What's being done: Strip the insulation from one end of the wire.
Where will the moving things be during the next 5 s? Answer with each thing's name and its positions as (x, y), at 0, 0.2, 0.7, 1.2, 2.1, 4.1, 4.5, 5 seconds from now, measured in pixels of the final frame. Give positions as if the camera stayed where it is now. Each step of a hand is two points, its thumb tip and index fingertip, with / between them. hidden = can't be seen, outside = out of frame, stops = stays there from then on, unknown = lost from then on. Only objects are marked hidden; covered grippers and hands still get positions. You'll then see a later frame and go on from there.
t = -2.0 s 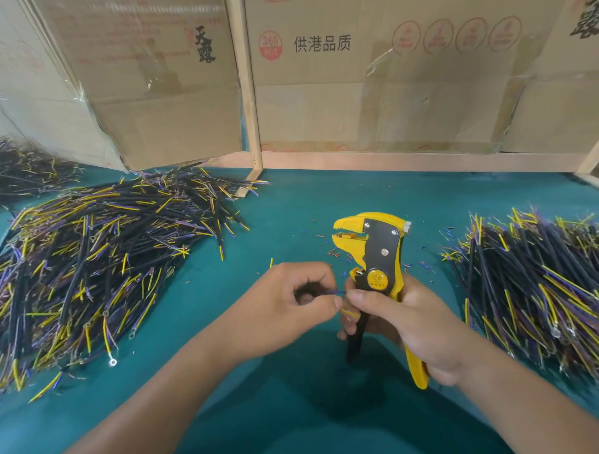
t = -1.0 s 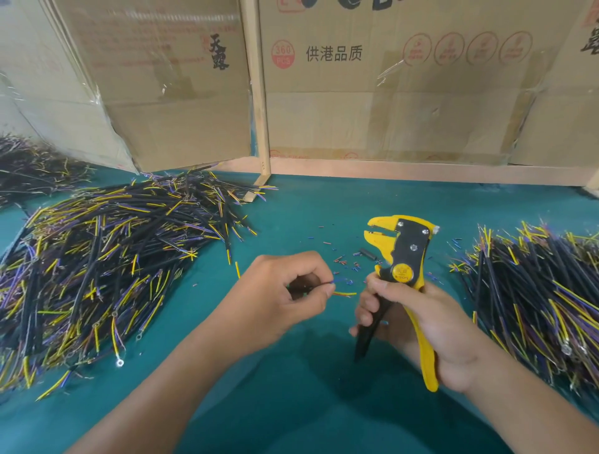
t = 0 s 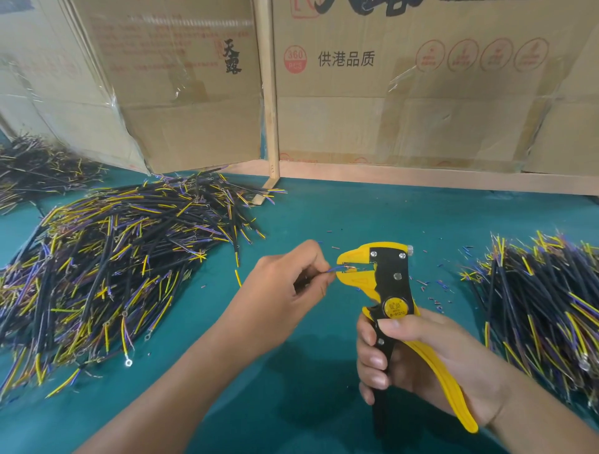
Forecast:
yellow and black wire stripper: (395, 301) (394, 303) (396, 305) (395, 306) (393, 300) hidden hidden (382, 316)
black cable with yellow and purple wires: (314, 277) (312, 280) (311, 277) (311, 276) (312, 278) (300, 279) (305, 284) (306, 287)
left hand: (329, 275)/(318, 282) (327, 280)/(322, 284) (327, 276)/(324, 282) (327, 276)/(323, 283) (307, 267)/(299, 276) (311, 290)/(315, 288) (312, 294)/(317, 296) (315, 296)/(317, 296)
right hand: (340, 319)/(342, 333) (365, 342)/(366, 355) (369, 323)/(376, 351) (367, 330)/(378, 355) (377, 308)/(396, 341) unknown

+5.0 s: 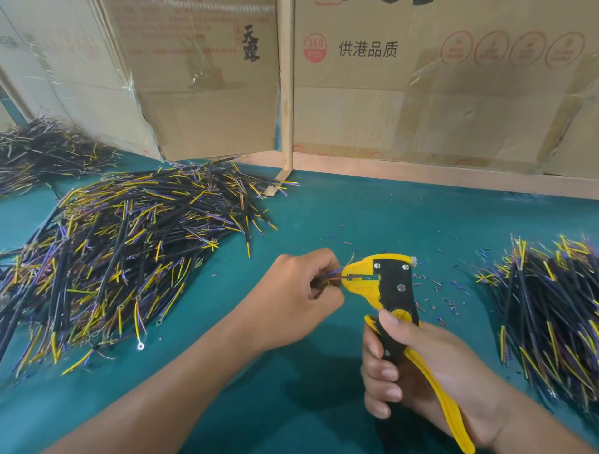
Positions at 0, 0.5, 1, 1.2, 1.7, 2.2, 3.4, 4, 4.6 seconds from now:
yellow and black wire stripper: (400, 314) (406, 310) (405, 312) (406, 310) (405, 301) (396, 303) hidden hidden hidden
black cable with yellow and purple wires: (321, 281) (324, 272) (328, 273) (330, 272) (325, 276) (311, 283) hidden hidden hidden
left hand: (329, 290)/(332, 290) (341, 273)/(339, 285) (339, 271)/(338, 286) (342, 273)/(336, 289) (338, 272)/(332, 289) (325, 282)/(319, 299) unknown
right hand: (371, 318)/(372, 356) (387, 312)/(385, 357) (391, 313)/(384, 358) (388, 311)/(387, 360) (398, 302)/(399, 352) (388, 317)/(386, 361) unknown

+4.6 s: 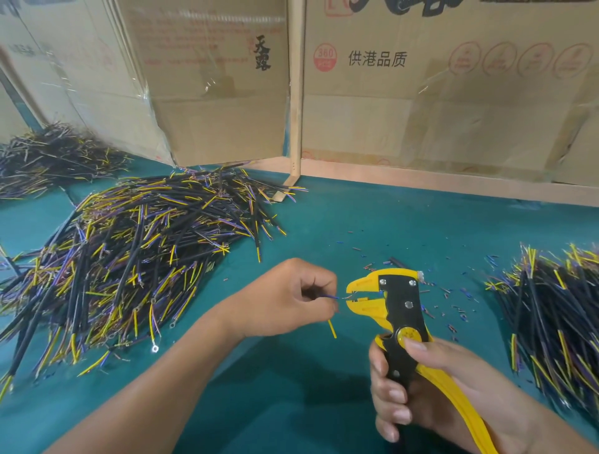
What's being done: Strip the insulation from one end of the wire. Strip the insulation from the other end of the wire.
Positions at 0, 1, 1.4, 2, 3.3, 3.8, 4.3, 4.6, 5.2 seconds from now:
yellow and black wire stripper: hidden hidden hidden hidden (432, 298) (442, 324) (439, 290) (431, 290) (429, 289)
black cable with yellow and purple wires: hidden hidden hidden hidden (321, 261) (548, 277) hidden hidden hidden

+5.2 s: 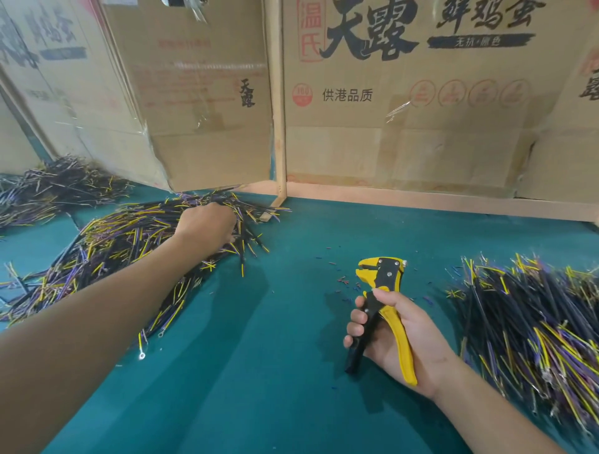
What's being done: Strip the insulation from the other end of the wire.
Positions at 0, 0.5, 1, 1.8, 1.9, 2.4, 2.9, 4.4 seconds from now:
black cable with yellow and purple wires: hidden (276, 232) (296, 252) (314, 281) (311, 282) (292, 249) (281, 285) (289, 275)
left hand: (228, 235)/(224, 234) (290, 195)/(276, 202) (298, 254)/(305, 264) (322, 267)/(333, 280) (318, 264)/(331, 277) (305, 258)/(315, 266) (301, 243)/(310, 257) (306, 253)/(305, 247)

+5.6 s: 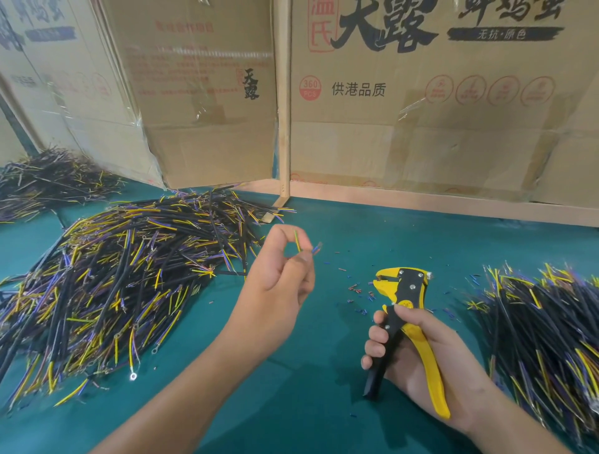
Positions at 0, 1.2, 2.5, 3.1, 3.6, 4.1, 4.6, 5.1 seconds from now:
yellow and black wire stripper: (405, 309) (406, 309) (406, 310) (397, 318) (391, 342) (390, 344) (406, 336) (408, 334)
black cable with yellow and purple wires: (301, 267) (312, 271) (328, 291) (312, 284) (320, 294) (323, 294) (334, 293) (336, 294)
left hand: (304, 256)/(309, 257) (328, 266)/(325, 266) (348, 282)/(329, 303) (312, 286)/(333, 283) (326, 287)/(331, 291) (332, 287)/(340, 284) (346, 284)/(352, 288) (351, 285)/(345, 303)
right hand: (389, 306)/(374, 319) (388, 306)/(373, 318) (388, 308)/(373, 320) (378, 332)/(364, 342) (360, 364)/(349, 368) (367, 371)/(355, 373) (382, 347)/(379, 378) (381, 336)/(378, 373)

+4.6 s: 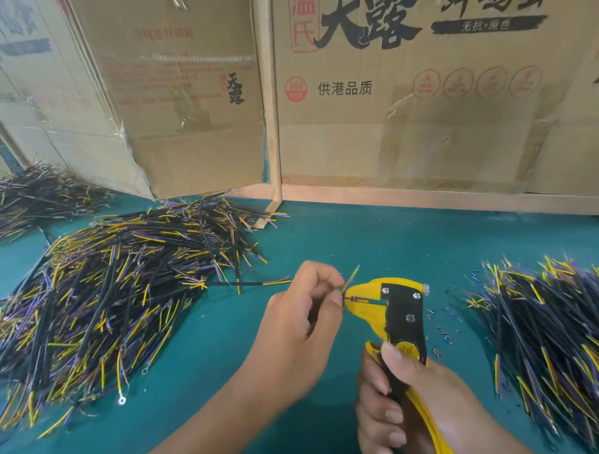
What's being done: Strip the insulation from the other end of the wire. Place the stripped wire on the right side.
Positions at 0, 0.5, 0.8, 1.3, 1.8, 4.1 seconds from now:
yellow and black wire stripper: (405, 344) (407, 343) (408, 344) (412, 337) (406, 337) (390, 341)
black cable with yellow and purple wires: (328, 301) (330, 303) (332, 303) (334, 304) (320, 303) (289, 281)
left hand: (339, 292)/(346, 295) (345, 293)/(340, 312) (347, 293)/(339, 313) (345, 295)/(339, 309) (323, 295)/(319, 303) (303, 271)/(296, 267)
right hand: (380, 359)/(379, 390) (379, 346)/(378, 385) (384, 355)/(382, 388) (402, 343)/(398, 387) (396, 347)/(398, 393) (361, 346)/(344, 353)

